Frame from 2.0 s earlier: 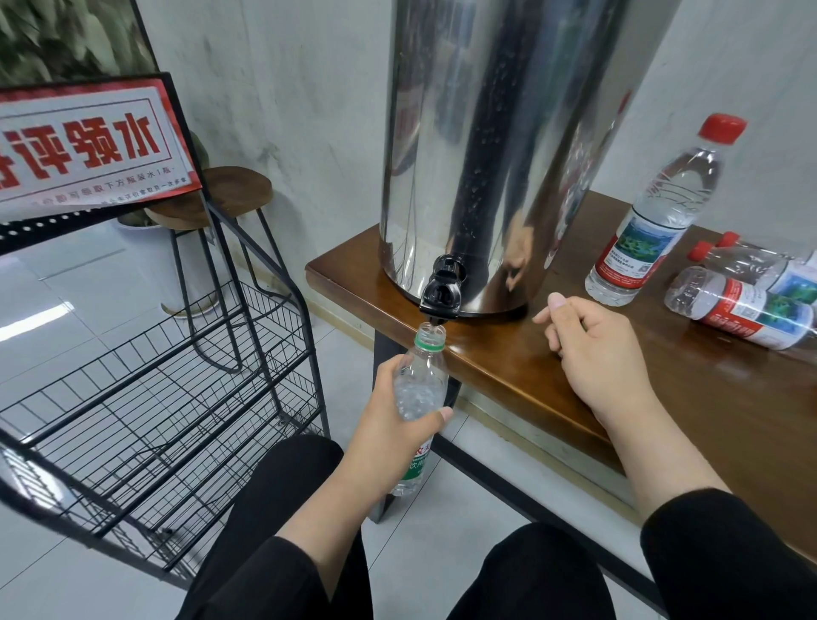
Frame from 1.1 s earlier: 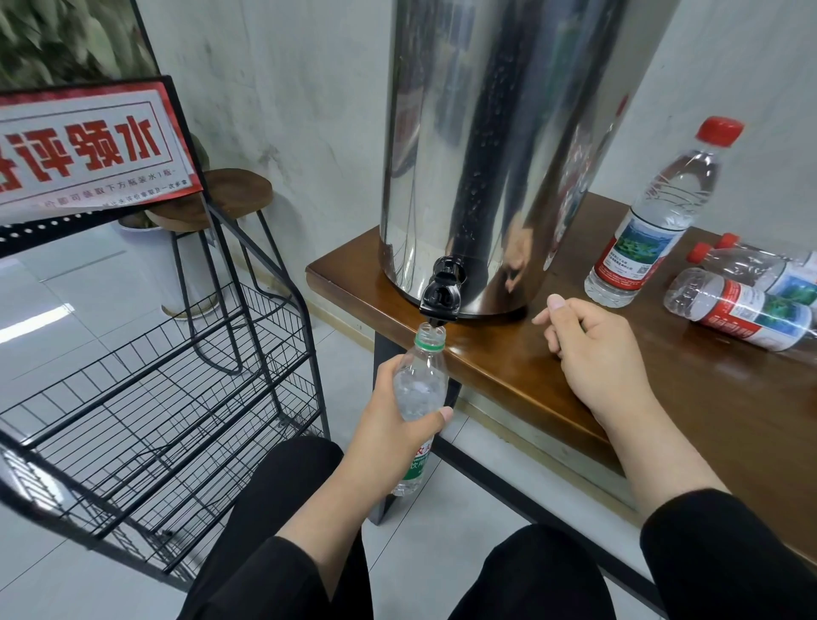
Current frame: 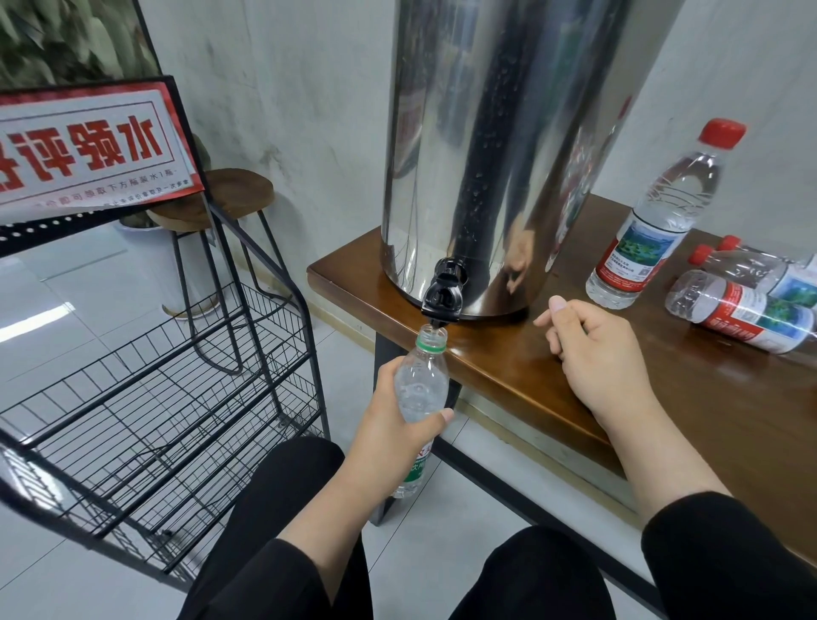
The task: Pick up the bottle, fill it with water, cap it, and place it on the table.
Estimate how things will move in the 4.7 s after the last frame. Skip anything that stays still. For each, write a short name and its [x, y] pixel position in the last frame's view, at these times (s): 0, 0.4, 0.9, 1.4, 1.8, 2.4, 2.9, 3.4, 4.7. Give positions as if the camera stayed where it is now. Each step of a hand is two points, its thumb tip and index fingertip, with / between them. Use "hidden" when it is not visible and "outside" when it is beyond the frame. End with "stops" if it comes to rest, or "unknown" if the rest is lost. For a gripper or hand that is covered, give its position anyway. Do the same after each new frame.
clear bottle with green label: [419, 410] [419, 410] [419, 410] [419, 410] [419, 409] [418, 408] [419, 409] [419, 408] [585, 347]
green bottle cap: hidden hidden hidden hidden [584, 328] [476, 312] [484, 311] hidden outside
black dispenser tap lever: [443, 300] [443, 300] [443, 300] [443, 300] [443, 300] [442, 301] [444, 302] [450, 256] [454, 248]
left hand: [450, 412]/[419, 360] [449, 413]/[420, 359] [450, 412]/[420, 360] [450, 412]/[420, 362] [449, 412]/[420, 361] [447, 410]/[419, 360] [448, 410]/[416, 358] [450, 410]/[416, 357] [630, 377]/[600, 277]
right hand: [558, 298]/[540, 333] [559, 297]/[541, 335] [558, 296]/[542, 335] [559, 297]/[540, 335] [551, 298]/[536, 322] [414, 326]/[409, 269] [423, 328]/[411, 280] [441, 224]/[471, 281] [780, 164]/[746, 128]

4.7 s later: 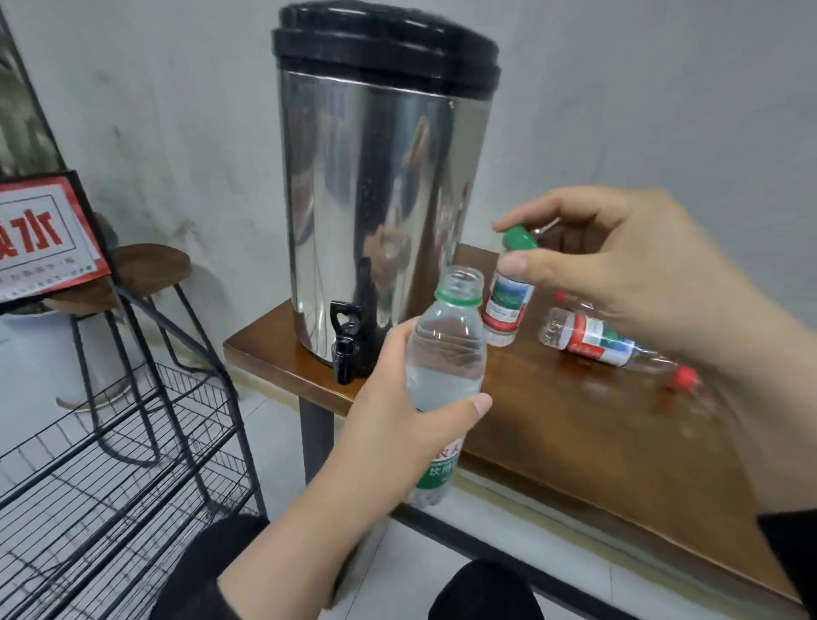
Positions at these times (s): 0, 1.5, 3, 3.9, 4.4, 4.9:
clear bottle with green label: [446, 384] [512, 341] stops
green bottle cap: [520, 240] [541, 254] stops
left hand: [478, 402]/[450, 329] [542, 385]/[507, 317] stops
right hand: [498, 263]/[490, 237] [530, 255]/[521, 232] [530, 258]/[518, 238] [533, 250]/[517, 248] [526, 245]/[517, 258] [530, 249]/[521, 255]

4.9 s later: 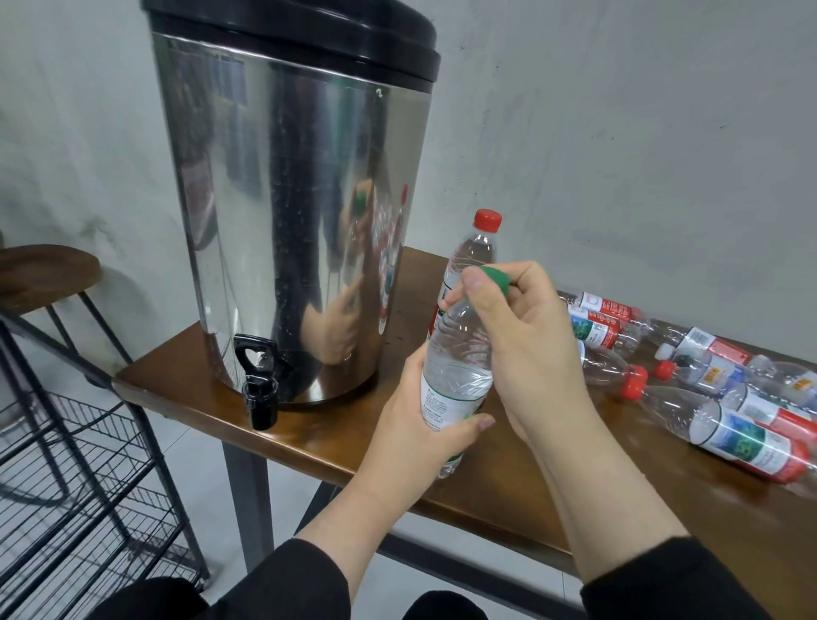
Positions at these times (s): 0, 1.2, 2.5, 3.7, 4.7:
clear bottle with green label: [457, 375] [462, 318] [458, 310] stops
green bottle cap: [490, 280] [469, 237] [482, 234] stops
clear bottle with red label: [590, 366] [565, 353] [594, 387] [570, 459] outside
red bottle cap: [637, 375] [651, 375] hidden hidden [234, 527]
left hand: [494, 416]/[453, 341] [455, 379]/[421, 321] [579, 413]/[584, 326] [554, 521]/[528, 417] outside/[309, 576]
right hand: [477, 272]/[467, 275] [562, 377]/[577, 330] [596, 410]/[588, 346] [670, 314]/[627, 350] [256, 495]/[229, 517]

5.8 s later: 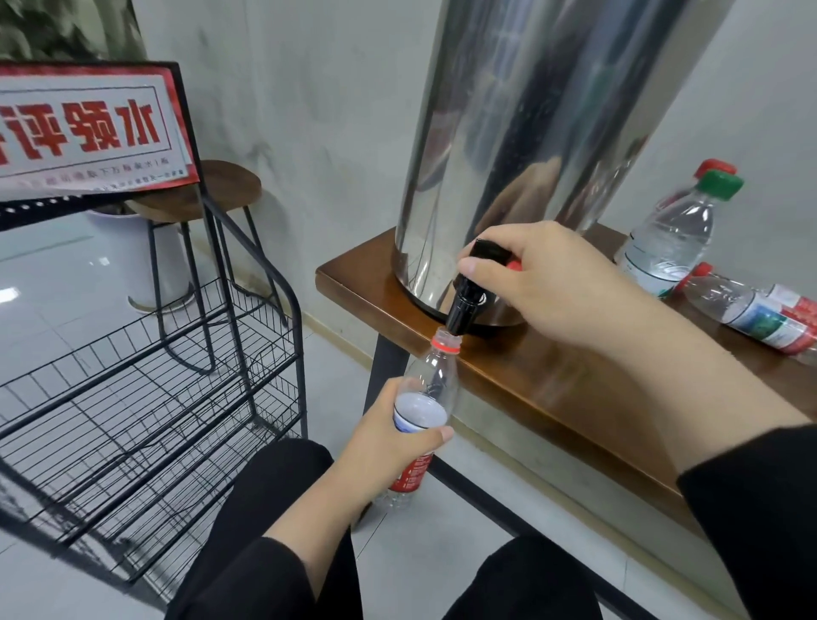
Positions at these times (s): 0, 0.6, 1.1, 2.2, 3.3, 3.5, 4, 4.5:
red bottle cap: [513, 266] [511, 271] [558, 322] [500, 349] stops
black dispenser tap lever: [486, 256] [484, 261] [463, 308] stops
left hand: [451, 425]/[426, 382] [456, 423]/[437, 370] [459, 423]/[439, 370] [451, 428]/[431, 379] stops
right hand: [463, 254]/[475, 280] [460, 257]/[472, 278] [539, 303]/[522, 271] [507, 318]/[511, 345] [547, 330]/[547, 371] [545, 330]/[544, 369] [542, 332]/[542, 370] [538, 325]/[541, 366]

